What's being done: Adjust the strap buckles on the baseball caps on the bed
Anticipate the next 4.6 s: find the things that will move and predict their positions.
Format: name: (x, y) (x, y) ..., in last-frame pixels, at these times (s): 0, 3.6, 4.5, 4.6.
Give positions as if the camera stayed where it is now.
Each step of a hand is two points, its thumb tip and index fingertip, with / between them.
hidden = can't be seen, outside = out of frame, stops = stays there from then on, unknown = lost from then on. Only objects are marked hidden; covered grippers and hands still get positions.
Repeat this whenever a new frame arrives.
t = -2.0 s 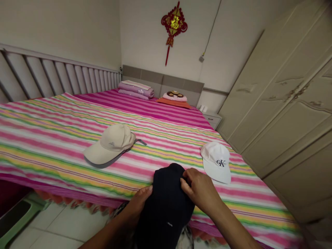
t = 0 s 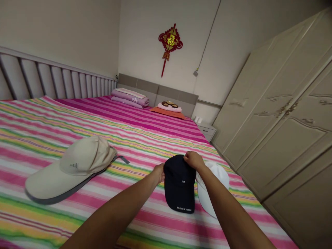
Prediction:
navy baseball cap: (180, 182) (176, 188) stops
beige baseball cap: (77, 165) (74, 165) (91, 142) (100, 164)
left hand: (166, 162)/(169, 165) (28, 192)/(28, 194) (50, 188)/(61, 168) (49, 227)/(68, 196)

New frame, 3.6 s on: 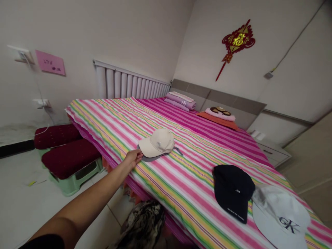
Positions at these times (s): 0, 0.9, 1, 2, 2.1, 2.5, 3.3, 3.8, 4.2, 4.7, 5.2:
beige baseball cap: (158, 142) (174, 131) (179, 147) (195, 242) (197, 240) outside outside outside outside outside outside
left hand: (141, 149)/(141, 150) (159, 150)/(161, 142) (160, 169)/(164, 158) (171, 196)/(180, 199) (172, 196)/(180, 197) (175, 210)/(183, 211) (196, 229)/(198, 228) (203, 224)/(199, 225) (200, 228)/(196, 228) (202, 228)/(197, 228) (204, 229)/(200, 220)

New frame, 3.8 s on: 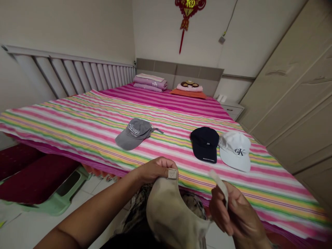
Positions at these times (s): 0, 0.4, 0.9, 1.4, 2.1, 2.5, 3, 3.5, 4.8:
beige baseball cap: (172, 216) (165, 215) (162, 212) (163, 212) (162, 213) (161, 213) (160, 212) (161, 213) (160, 210)
left hand: (175, 174)/(176, 176) (174, 177)/(174, 179) (175, 177)/(175, 179) (177, 176)/(176, 172) (176, 183)/(176, 173) (174, 185)/(176, 174) (173, 187)/(176, 174) (173, 185)/(174, 174) (170, 178)/(170, 169)
right hand: (228, 196)/(220, 200) (191, 182)/(188, 195) (183, 177)/(184, 191) (183, 177)/(184, 190) (180, 176)/(182, 187) (179, 177)/(181, 185) (178, 177)/(181, 185) (178, 177)/(181, 184) (176, 173)/(178, 179)

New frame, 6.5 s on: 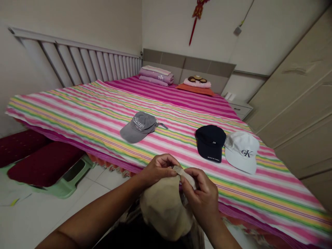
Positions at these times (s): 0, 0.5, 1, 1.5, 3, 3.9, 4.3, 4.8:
left hand: (177, 174)/(178, 167) (177, 177)/(177, 167) (177, 179)/(178, 169) (178, 181)/(179, 172) (179, 177)/(182, 168) (175, 175)/(177, 168) (174, 177)/(176, 169) (172, 175)/(174, 167)
right hand: (184, 178)/(185, 173) (181, 175)/(183, 172) (181, 176)/(184, 174) (182, 175)/(185, 177) (183, 169)/(185, 180) (182, 174)/(182, 182) (184, 174)/(181, 186) (183, 176)/(179, 183)

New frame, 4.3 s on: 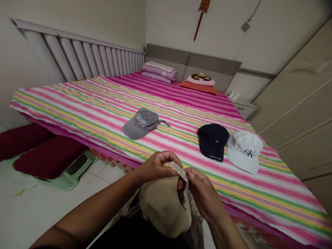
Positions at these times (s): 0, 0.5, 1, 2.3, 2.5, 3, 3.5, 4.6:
beige baseball cap: (164, 205) (164, 203) (167, 204) (168, 205) (168, 205) (168, 203) (170, 200) (174, 185)
left hand: (177, 174)/(179, 166) (175, 172)/(177, 164) (176, 176)/(178, 167) (180, 173)/(178, 177) (181, 174)/(178, 176) (178, 171)/(175, 171) (177, 168)/(176, 165) (167, 153)/(168, 156)
right hand: (188, 171)/(184, 183) (187, 173)/(182, 181) (183, 174)/(186, 182) (186, 178)/(188, 183) (184, 177)/(187, 183) (191, 170)/(188, 186) (192, 177)/(194, 190) (196, 163)/(194, 172)

